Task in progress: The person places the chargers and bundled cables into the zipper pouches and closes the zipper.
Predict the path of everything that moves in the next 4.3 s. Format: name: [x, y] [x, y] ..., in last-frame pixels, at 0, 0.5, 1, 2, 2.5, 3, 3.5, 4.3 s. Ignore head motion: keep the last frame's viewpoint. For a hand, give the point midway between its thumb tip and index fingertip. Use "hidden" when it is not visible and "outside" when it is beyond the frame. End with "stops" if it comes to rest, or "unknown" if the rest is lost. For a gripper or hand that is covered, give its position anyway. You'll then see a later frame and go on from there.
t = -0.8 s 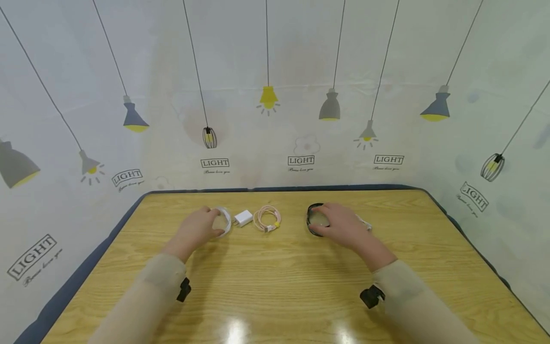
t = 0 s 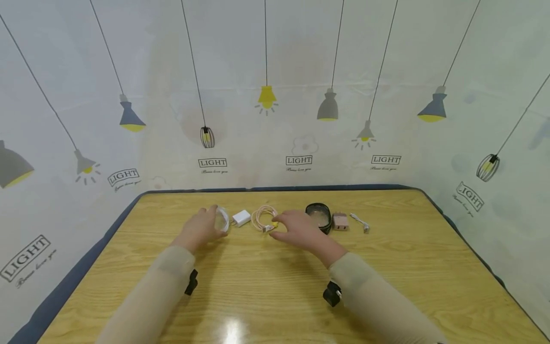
left hand: [225, 218] [225, 218] [223, 218] [218, 212] stops
right hand: [272, 225] [254, 227] [241, 232] [227, 244] [226, 247] [227, 240] [236, 227] [244, 218]

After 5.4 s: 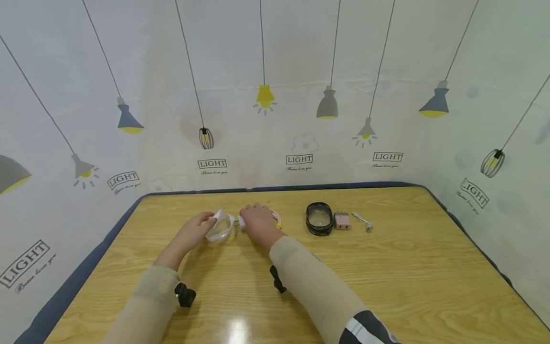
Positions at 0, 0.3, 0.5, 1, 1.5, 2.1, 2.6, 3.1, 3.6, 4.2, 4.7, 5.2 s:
white charger: [242, 221] [244, 218] [242, 213] [228, 218] [224, 227] [221, 233] [221, 234] [222, 235] stops
right hand: [246, 219] [247, 214] [245, 212] [232, 219] [229, 226] [226, 231] [227, 232] [229, 232] [227, 234] [227, 232] [231, 227] [247, 219]

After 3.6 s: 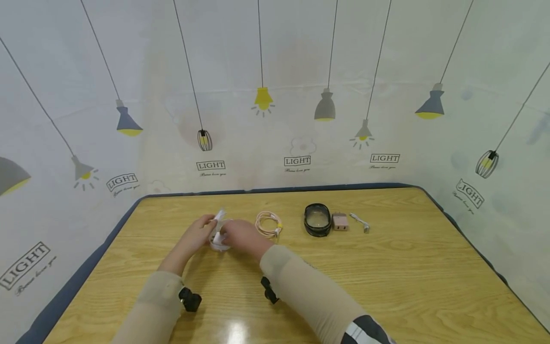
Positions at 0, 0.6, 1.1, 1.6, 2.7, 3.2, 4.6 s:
right hand: [226, 235] [226, 233] [230, 228] [246, 220] [262, 222] [264, 229] [266, 228]

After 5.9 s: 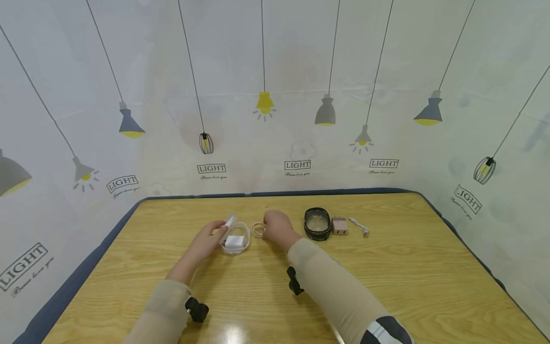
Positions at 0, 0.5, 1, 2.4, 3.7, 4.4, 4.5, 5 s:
coiled pink cable: [259, 230] [250, 225] [245, 229] [245, 233] [247, 230] stops
right hand: [266, 231] [257, 224] [251, 227] [252, 228] [252, 228] [252, 230] [252, 229] [250, 225]

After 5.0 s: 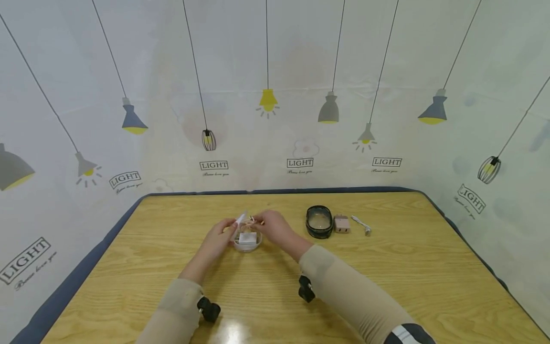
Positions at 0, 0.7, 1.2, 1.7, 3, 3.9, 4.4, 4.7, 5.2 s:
coiled pink cable: [251, 225] [250, 229] [247, 231] [248, 230] hidden [248, 232] [250, 233] [249, 236] [245, 240]
left hand: [240, 220] [242, 222] [244, 222] [242, 220] [239, 220] [245, 226] [245, 228] [243, 227] [247, 232]

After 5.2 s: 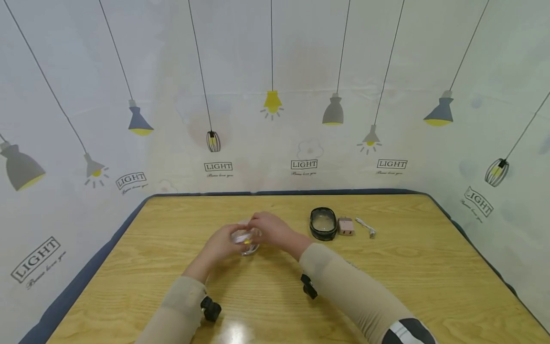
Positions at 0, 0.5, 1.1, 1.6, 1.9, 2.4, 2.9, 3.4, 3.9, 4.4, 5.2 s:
left hand: [250, 233] [252, 236] [253, 237] [250, 237] [247, 237] [245, 240] [246, 240] [247, 241] [248, 241] [250, 240] [259, 239]
right hand: [252, 233] [250, 236] [251, 236] [258, 225] [268, 223] [261, 233] [264, 236] [266, 237] [269, 240] [269, 243] [273, 237]

